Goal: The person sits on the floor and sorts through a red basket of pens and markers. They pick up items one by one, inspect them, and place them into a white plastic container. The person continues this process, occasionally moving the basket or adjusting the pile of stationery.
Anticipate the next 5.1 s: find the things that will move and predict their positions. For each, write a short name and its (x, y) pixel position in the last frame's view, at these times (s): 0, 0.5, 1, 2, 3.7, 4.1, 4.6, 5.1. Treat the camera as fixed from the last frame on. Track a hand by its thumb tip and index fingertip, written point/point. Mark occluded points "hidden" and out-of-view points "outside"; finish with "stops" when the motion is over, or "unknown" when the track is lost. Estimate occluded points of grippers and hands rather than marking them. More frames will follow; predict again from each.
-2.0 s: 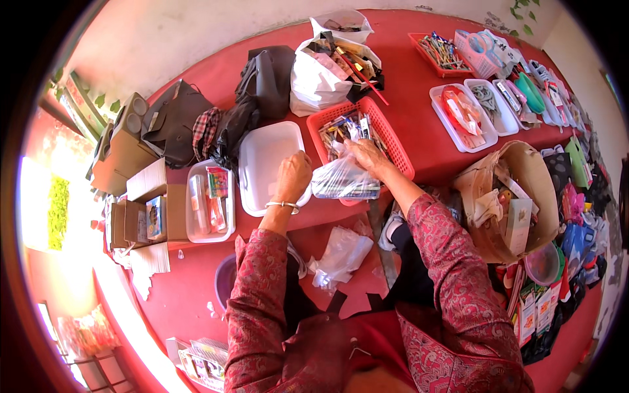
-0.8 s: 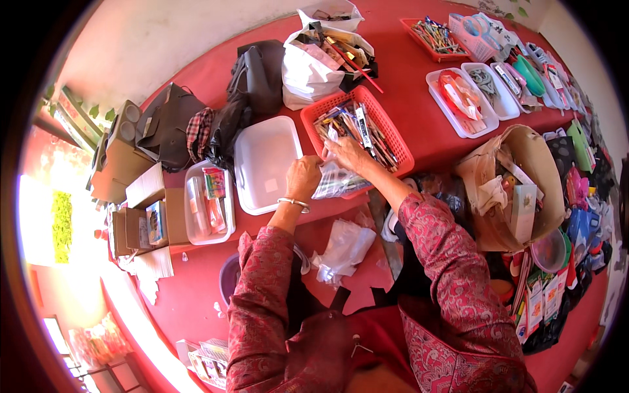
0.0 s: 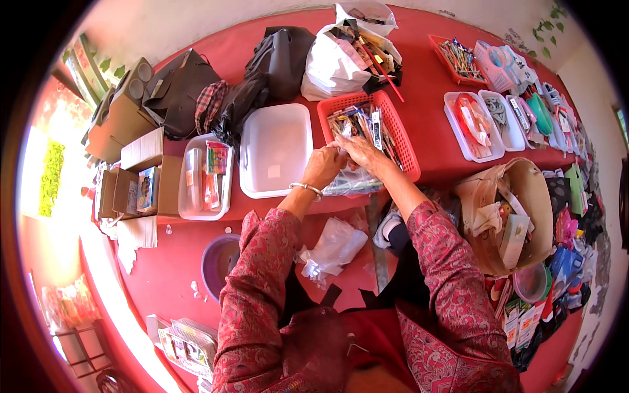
left hand: (345, 156)/(340, 161) (341, 154)/(338, 161) (341, 157)/(335, 166) (339, 160)/(334, 167) (318, 150)/(312, 152) (347, 153)/(347, 159) (350, 156)/(350, 161) (341, 147)/(343, 151)
right hand: (339, 136)/(332, 151) (347, 153)/(340, 147) (348, 157)/(349, 149) (355, 162)/(349, 154) (364, 185)/(365, 186) (357, 148)/(353, 152) (351, 144)/(346, 148) (347, 158)/(343, 160)

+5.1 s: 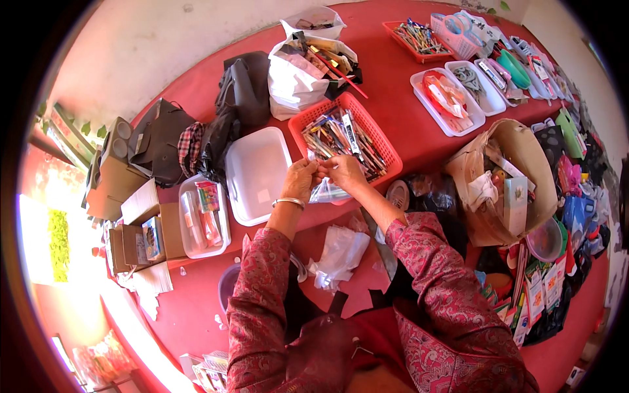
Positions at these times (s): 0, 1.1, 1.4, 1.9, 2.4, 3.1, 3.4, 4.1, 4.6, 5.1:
left hand: (316, 159)/(319, 163) (322, 168)/(317, 161) (327, 171)/(323, 167) (329, 175)/(328, 177) (327, 173)/(325, 176) (330, 174)/(324, 176) (331, 172)/(325, 173) (330, 175)/(325, 175) (332, 177)/(328, 177) (316, 178)/(314, 177)
right hand: (324, 168)/(322, 171) (324, 164)/(328, 174) (326, 164)/(332, 173) (321, 164)/(328, 167) (328, 170)/(333, 165) (332, 168)/(330, 168) (333, 169)/(331, 165) (340, 172)/(338, 172) (338, 175)/(338, 174) (340, 175)/(340, 177)

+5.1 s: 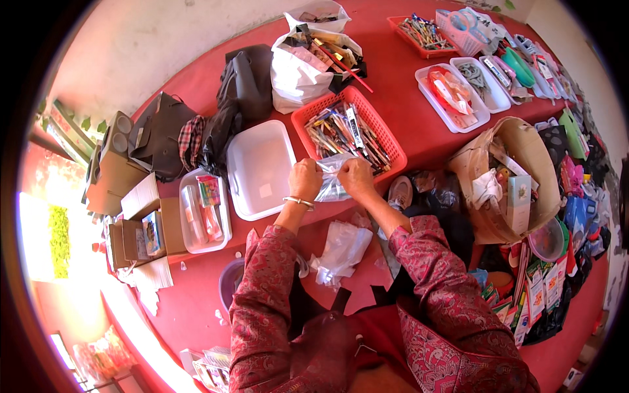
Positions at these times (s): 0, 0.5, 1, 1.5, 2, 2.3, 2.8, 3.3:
clear plastic bag of pens: (331, 179) (330, 179) (349, 176) (338, 179) (337, 178) (346, 166) (203, 207) (250, 371)
left hand: (319, 173)/(317, 172) (310, 174)/(312, 174) (334, 177)/(331, 169) (343, 171)/(341, 164) (345, 167)/(344, 165) (345, 154)/(344, 150) (193, 206)/(189, 203) (242, 371)/(247, 370)
right hand: (343, 170)/(344, 172) (344, 170)/(348, 173) (364, 141)/(364, 147) (358, 139)/(357, 144) (355, 137)/(353, 142) (353, 131)/(351, 133) (339, 123)/(339, 125) (325, 163)/(327, 166)

